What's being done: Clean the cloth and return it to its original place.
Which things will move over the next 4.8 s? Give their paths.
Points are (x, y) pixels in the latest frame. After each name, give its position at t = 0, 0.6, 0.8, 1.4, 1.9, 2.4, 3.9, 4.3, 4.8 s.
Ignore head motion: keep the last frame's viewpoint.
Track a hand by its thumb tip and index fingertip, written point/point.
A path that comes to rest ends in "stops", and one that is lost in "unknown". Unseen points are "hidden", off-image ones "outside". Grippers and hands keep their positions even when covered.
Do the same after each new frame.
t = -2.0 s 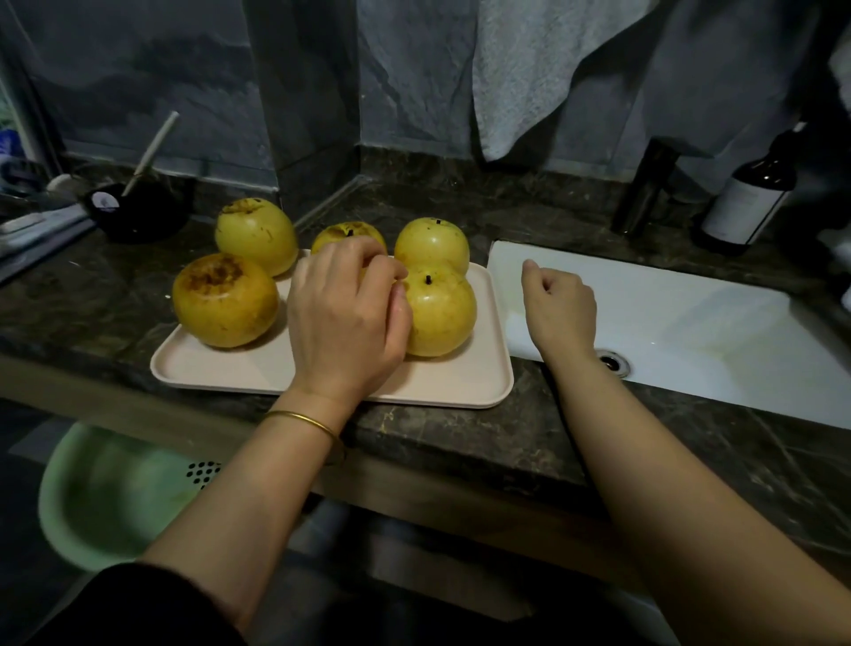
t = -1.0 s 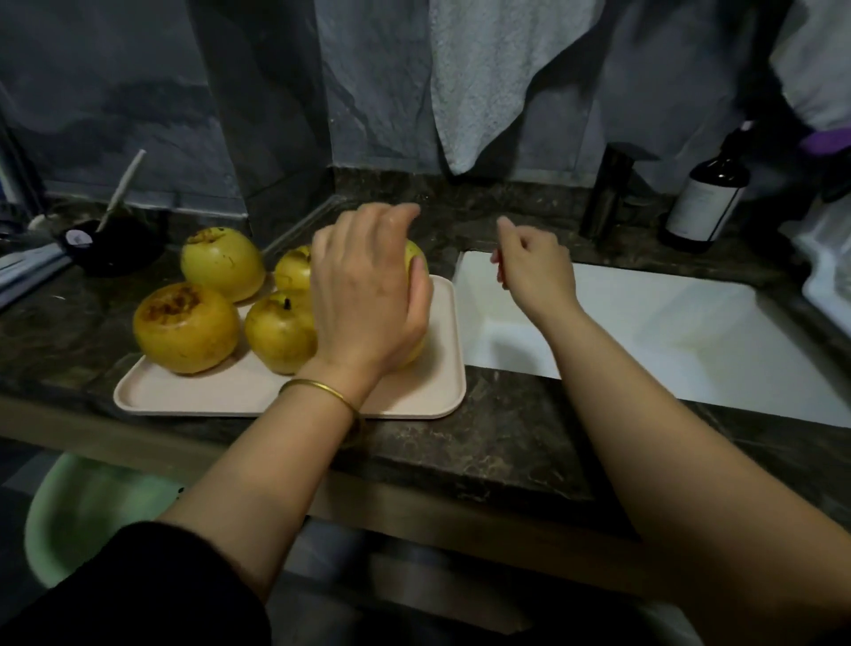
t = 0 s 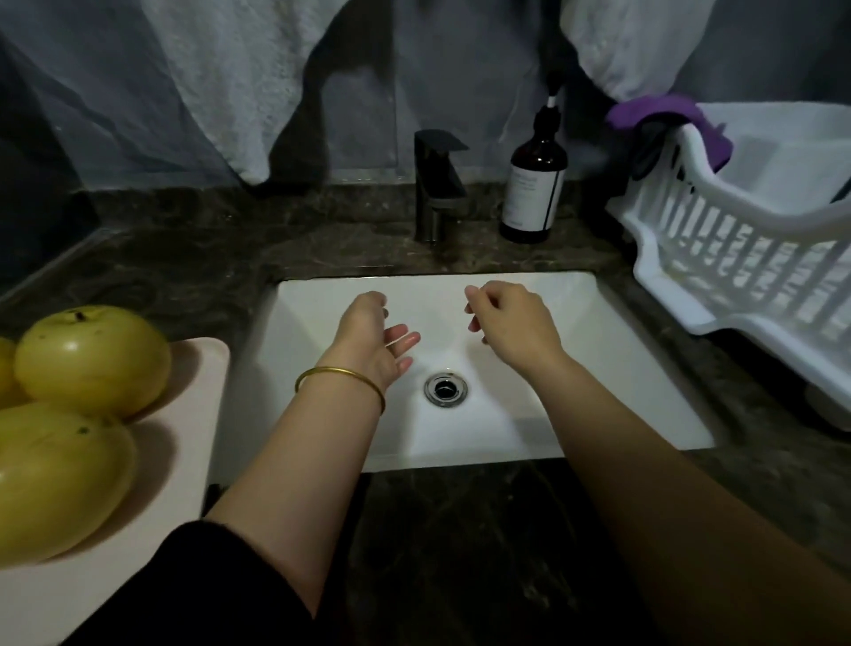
purple cloth: (669, 123) (669, 123) (669, 123) (669, 123) (669, 123) (669, 123) (666, 116) (667, 78) (477, 268)
left hand: (389, 304)/(401, 312) (398, 317)/(419, 322) (400, 318)/(420, 323) (402, 316)/(424, 322) (409, 315)/(425, 323) (382, 317)/(388, 323) (428, 241)/(454, 247) (432, 240)/(456, 239) (455, 228)/(505, 266)
right hand: (472, 282)/(468, 310) (453, 303)/(448, 329) (452, 305)/(447, 329) (446, 308)/(442, 330) (442, 308)/(441, 327) (458, 323)/(464, 342) (645, 90)/(619, 137) (634, 70)/(644, 100) (468, 250)/(484, 233)

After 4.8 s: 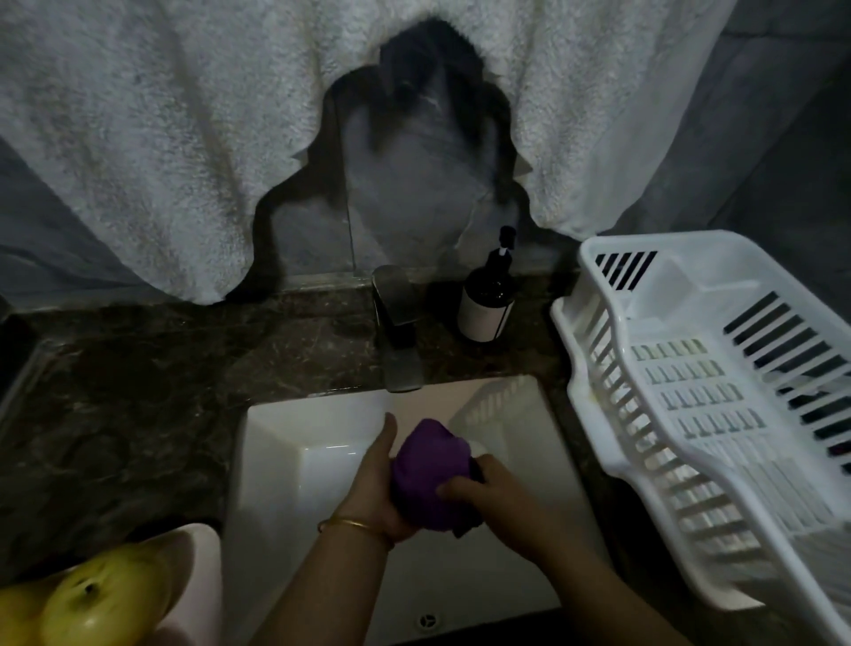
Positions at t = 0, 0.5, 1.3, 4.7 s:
purple cloth: (432, 474) (428, 473) (424, 434) (412, 431)
left hand: (414, 418)/(456, 455) (417, 444)/(420, 451) (409, 409)/(419, 408) (387, 384)/(413, 389)
right hand: (424, 488)/(437, 473) (455, 454)/(477, 417) (361, 295)/(395, 260) (397, 381)/(409, 381)

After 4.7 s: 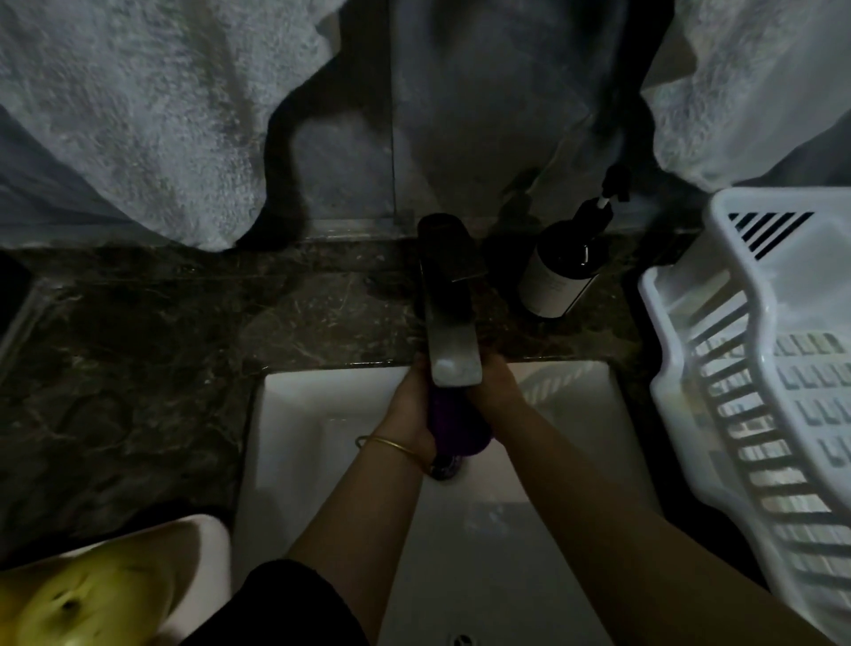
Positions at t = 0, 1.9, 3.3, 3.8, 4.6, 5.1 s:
purple cloth: (456, 422) (461, 431) (454, 427) (448, 424) (439, 419) (447, 434)
left hand: (427, 362)/(458, 369) (431, 378)/(450, 396) (422, 377)/(451, 387) unknown
right hand: (440, 359)/(452, 358) (476, 354)/(461, 362) (467, 361)/(429, 378) unknown

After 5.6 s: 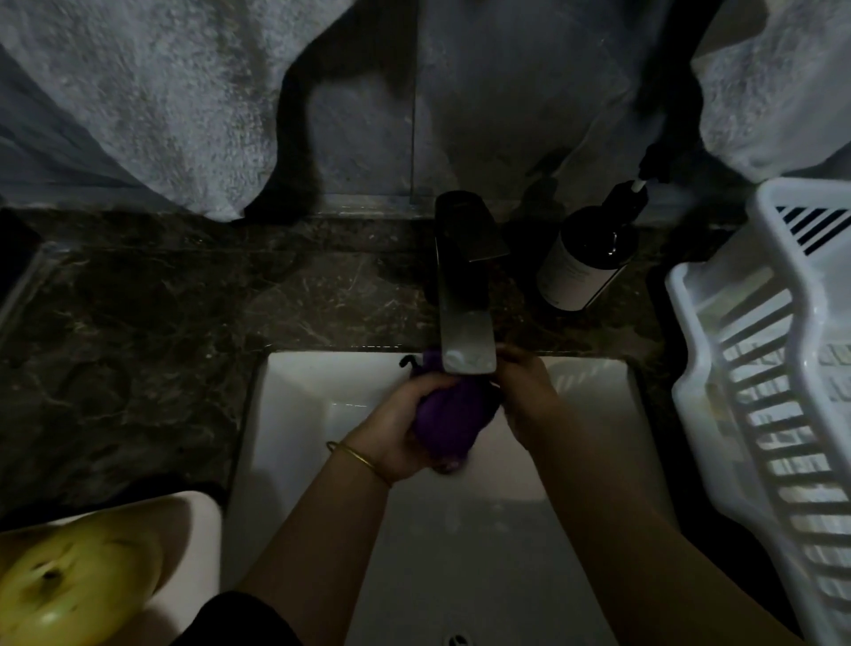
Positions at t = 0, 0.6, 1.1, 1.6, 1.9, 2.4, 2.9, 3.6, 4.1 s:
purple cloth: (453, 410) (467, 413) (464, 420) (447, 390) (460, 391) (455, 387) (452, 416) (448, 421) (453, 386)
left hand: (464, 377)/(477, 384) (494, 393)/(515, 431) (481, 456)/(468, 453) (471, 404)/(470, 409) (450, 350)/(481, 371) (442, 357)/(489, 376) (500, 434)/(496, 429) (457, 396)/(467, 399) (447, 346)/(468, 345)
right hand: (471, 349)/(466, 347) (470, 354)/(436, 360) (425, 377)/(434, 368) (451, 362)/(444, 360) (507, 354)/(473, 365) (495, 353)/(458, 378) (434, 384)/(426, 372) (461, 371)/(458, 373) (514, 214)/(494, 254)

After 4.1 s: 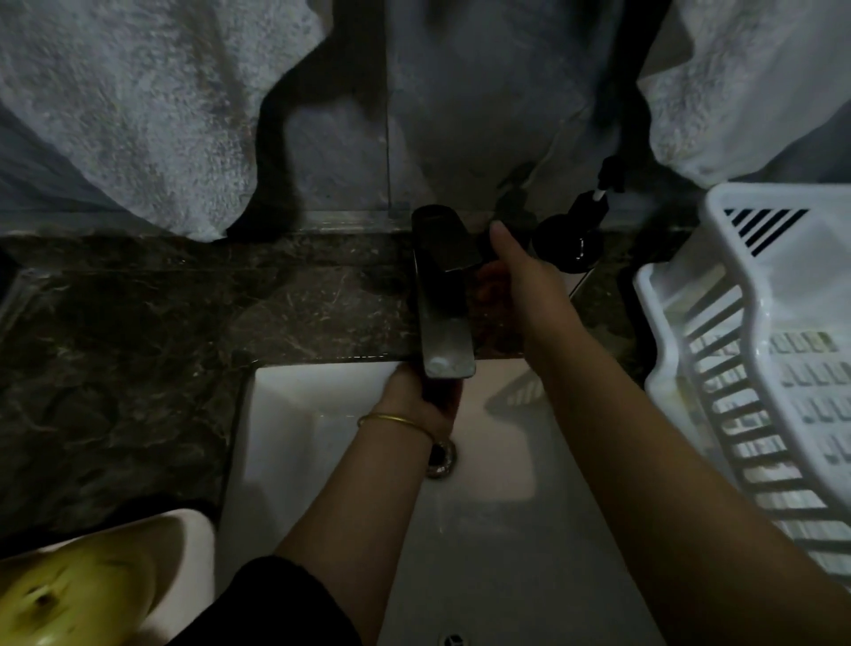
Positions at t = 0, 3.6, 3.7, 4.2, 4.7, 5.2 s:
purple cloth: (437, 392) (412, 366) (399, 366) (363, 367) (384, 362) (420, 354)
right hand: (485, 226)/(469, 263) (353, 333)/(367, 326) (366, 343)/(361, 339) (266, 323)/(320, 327) unknown

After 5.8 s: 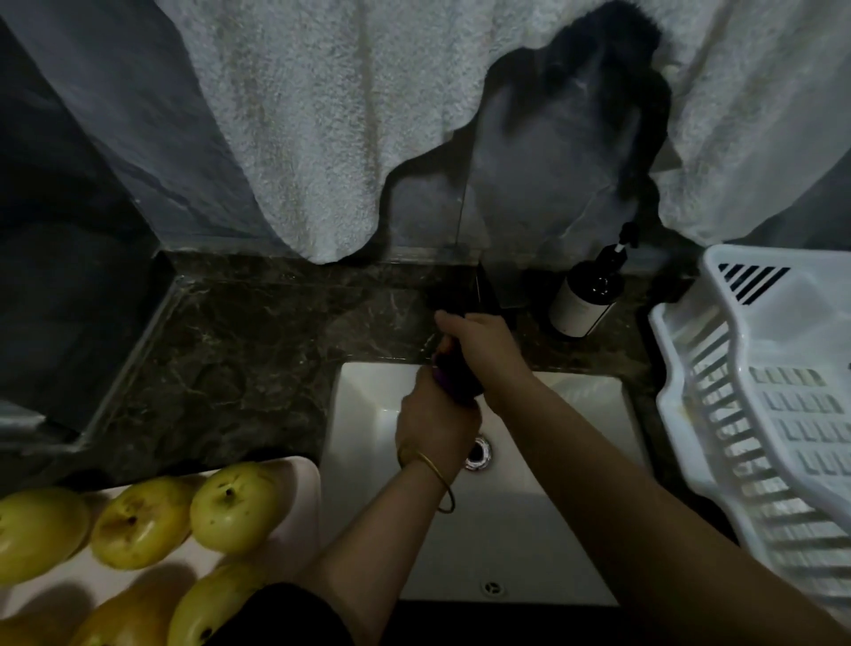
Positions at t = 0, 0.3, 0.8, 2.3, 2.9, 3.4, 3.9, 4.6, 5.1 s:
purple cloth: (456, 372) (430, 335) (464, 330) (494, 321) (516, 347) (493, 375) (640, 290) (774, 277) (752, 297)
left hand: (456, 388)/(444, 375) (470, 370)/(412, 344) (458, 318)/(453, 328) (454, 249)/(469, 246) (509, 280)/(478, 279) (496, 350)/(514, 319) (465, 294)/(480, 319) (599, 275)/(628, 299) (602, 288)/(624, 307)
right hand: (437, 312)/(439, 337) (432, 302)/(454, 302) (512, 280)/(498, 306) (549, 279)/(480, 286) (505, 332)/(508, 283) (493, 329)/(527, 273) (651, 275)/(648, 253) (791, 273)/(790, 266) (758, 289)/(757, 300)

